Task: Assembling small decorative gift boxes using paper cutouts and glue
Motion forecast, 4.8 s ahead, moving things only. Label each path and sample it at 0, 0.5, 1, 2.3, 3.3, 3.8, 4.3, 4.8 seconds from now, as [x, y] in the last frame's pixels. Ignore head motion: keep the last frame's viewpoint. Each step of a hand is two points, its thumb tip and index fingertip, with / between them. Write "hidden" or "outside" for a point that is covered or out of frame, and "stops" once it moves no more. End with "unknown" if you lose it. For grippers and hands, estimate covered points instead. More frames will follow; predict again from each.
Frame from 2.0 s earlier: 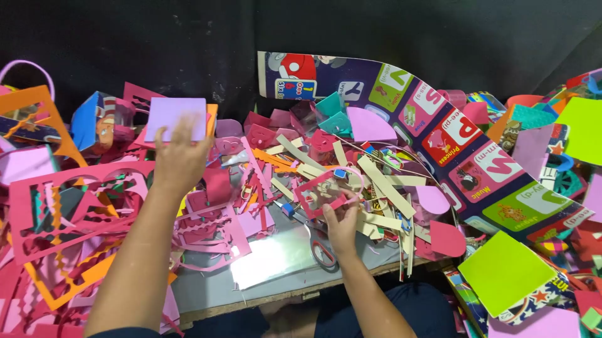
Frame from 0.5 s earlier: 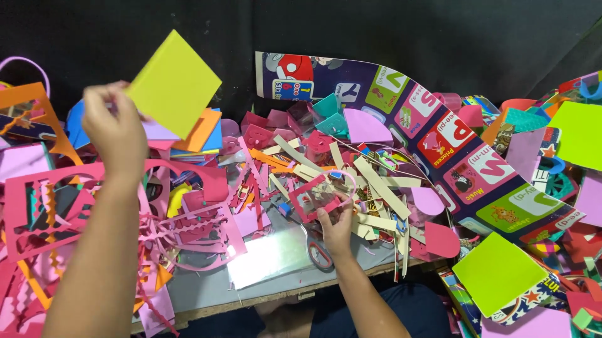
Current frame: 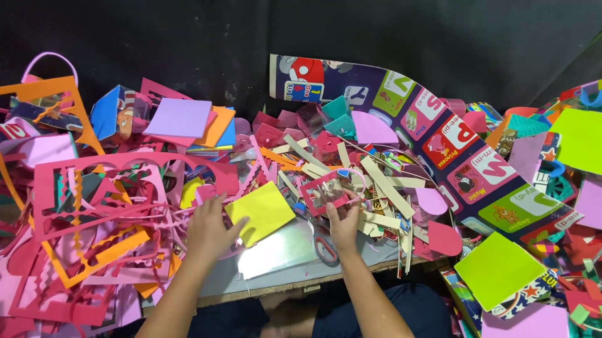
pink foam gift box with clear windows: [325, 193] [310, 193] [288, 201] [269, 202] [301, 235] stops
yellow foam square: [260, 213] [261, 202] [273, 207] [259, 209] stops
small white glue bottle: hidden hidden hidden [309, 189] [340, 189] [339, 196] stops
left hand: [246, 220]/[226, 195] [254, 206]/[243, 195] [259, 210]/[259, 192] [278, 226]/[249, 188] [295, 252]/[281, 220] [299, 256]/[284, 217] stops
right hand: [327, 203]/[344, 190] [305, 208]/[328, 186] [280, 220]/[304, 191] [307, 201]/[316, 190] [339, 192]/[338, 184] [341, 193]/[337, 188] [344, 196]/[339, 193] [343, 197]/[339, 195]

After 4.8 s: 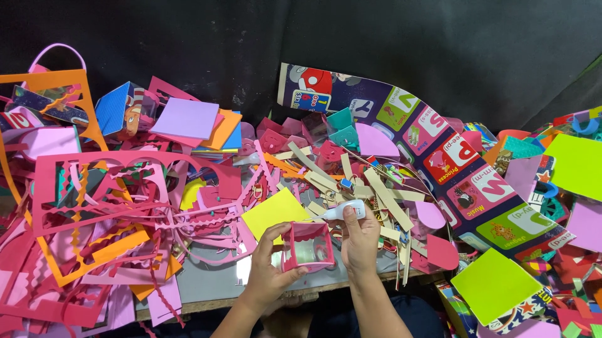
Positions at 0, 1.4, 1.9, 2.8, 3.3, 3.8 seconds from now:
small white glue bottle: [346, 210] [358, 215] [363, 216] [375, 217] stops
right hand: [348, 208]/[344, 205] [359, 211]/[356, 208] [365, 212]/[362, 209] [376, 212]/[374, 208] stops

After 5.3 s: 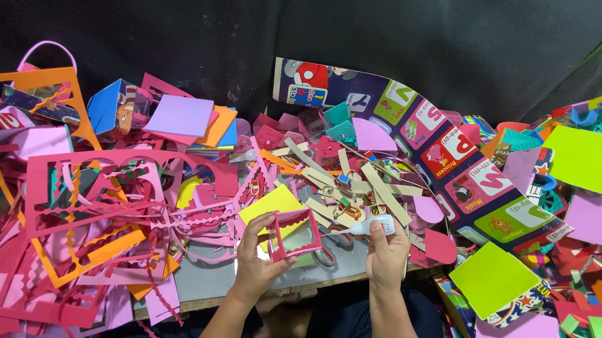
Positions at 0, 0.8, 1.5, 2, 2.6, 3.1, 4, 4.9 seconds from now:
small white glue bottle: [374, 225] [373, 225] [372, 229] [374, 233] [365, 233] [361, 233] [349, 236] [341, 231]
right hand: [376, 222]/[372, 218] [374, 221]/[371, 219] [374, 225]/[370, 221] [374, 228]/[371, 227] [364, 229]/[360, 227] [359, 230]/[355, 229] [347, 232]/[343, 230] [339, 226]/[334, 224]

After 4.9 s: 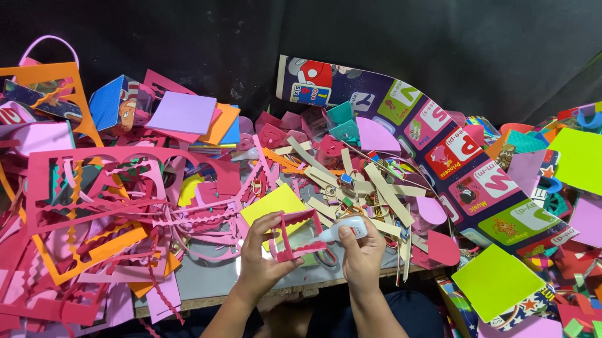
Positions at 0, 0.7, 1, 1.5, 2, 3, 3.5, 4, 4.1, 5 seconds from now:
pink foam gift box with clear windows: [298, 236] [300, 237] [299, 236] [298, 237] [288, 233] [303, 195] [338, 190] [328, 196] [330, 198] [327, 215]
yellow foam square: [273, 207] [273, 207] [273, 207] [273, 207] [273, 207] [273, 207] [284, 214] [295, 221] [308, 225] [279, 208]
small white glue bottle: [345, 230] [342, 220] [340, 213] [340, 205] [356, 189] hidden hidden hidden hidden hidden
left hand: [301, 258]/[278, 218] [305, 261]/[281, 220] [304, 261]/[280, 220] [303, 261]/[280, 220] [292, 254]/[268, 217] [297, 200]/[271, 183] [276, 236]/[244, 203] [267, 216]/[289, 212] [270, 210]/[295, 218] [270, 207]/[272, 202]
right hand: [343, 226]/[338, 223] [340, 215]/[339, 214] [340, 208]/[338, 208] [340, 201]/[336, 201] [355, 189]/[358, 183] [310, 223]/[323, 194] [349, 206]/[349, 189] [341, 216]/[333, 195] [342, 221]/[333, 198] [338, 245]/[354, 195]

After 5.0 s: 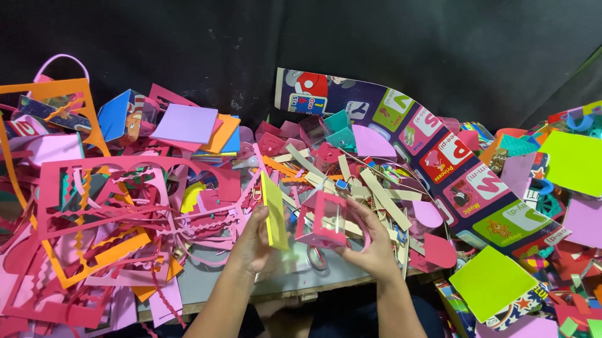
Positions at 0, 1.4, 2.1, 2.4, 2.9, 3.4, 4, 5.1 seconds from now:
yellow foam square: [274, 210] [290, 231] [296, 239] [297, 238] [296, 239] [296, 238] [297, 239] [296, 247]
left hand: [267, 211]/[270, 207] [286, 231]/[292, 199] [297, 235]/[301, 200] [298, 236]/[302, 200] [298, 236]/[305, 203] [299, 236]/[303, 205] [301, 238]/[306, 208] [292, 230]/[301, 210]
right hand: [333, 248]/[348, 199] [348, 242]/[357, 191] [345, 247]/[351, 200] [348, 244]/[353, 198] [349, 245]/[351, 200] [343, 246]/[347, 204] [342, 247]/[346, 205] [336, 249]/[339, 217]

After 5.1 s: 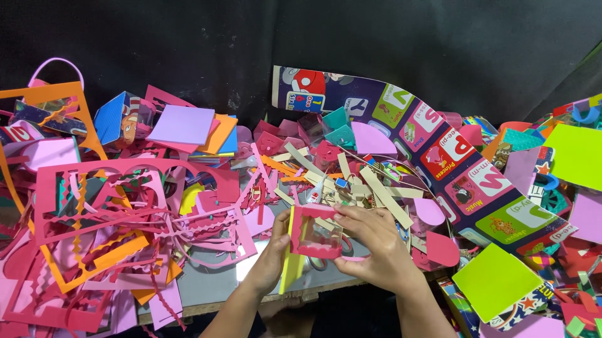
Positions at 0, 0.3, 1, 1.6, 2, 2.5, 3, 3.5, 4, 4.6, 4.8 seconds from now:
pink foam gift box with clear windows: [317, 232] [314, 237] [316, 246] [321, 262] [323, 262] [322, 262] [321, 261] [312, 231] [295, 219] [285, 221] [284, 216]
yellow foam square: [291, 252] [290, 258] [286, 246] [289, 254] [292, 256] [292, 256] [291, 258] [298, 256] [291, 244] [281, 251] [274, 251]
left hand: [289, 233]/[299, 212] [289, 230]/[297, 219] [276, 254]/[282, 223] [280, 287]/[290, 233] [283, 287]/[292, 234] [283, 290]/[294, 231] [283, 285]/[297, 228] [277, 230]/[321, 221] [265, 214]/[304, 223] [259, 211]/[295, 215] [248, 208]/[284, 203]
right hand: [334, 252]/[336, 219] [331, 258]/[328, 228] [329, 272]/[332, 250] [337, 294]/[346, 279] [339, 296]/[346, 279] [340, 296]/[347, 279] [337, 295]/[347, 274] [329, 257]/[325, 217] [302, 236]/[298, 205] [297, 239]/[287, 187] [290, 232]/[290, 177]

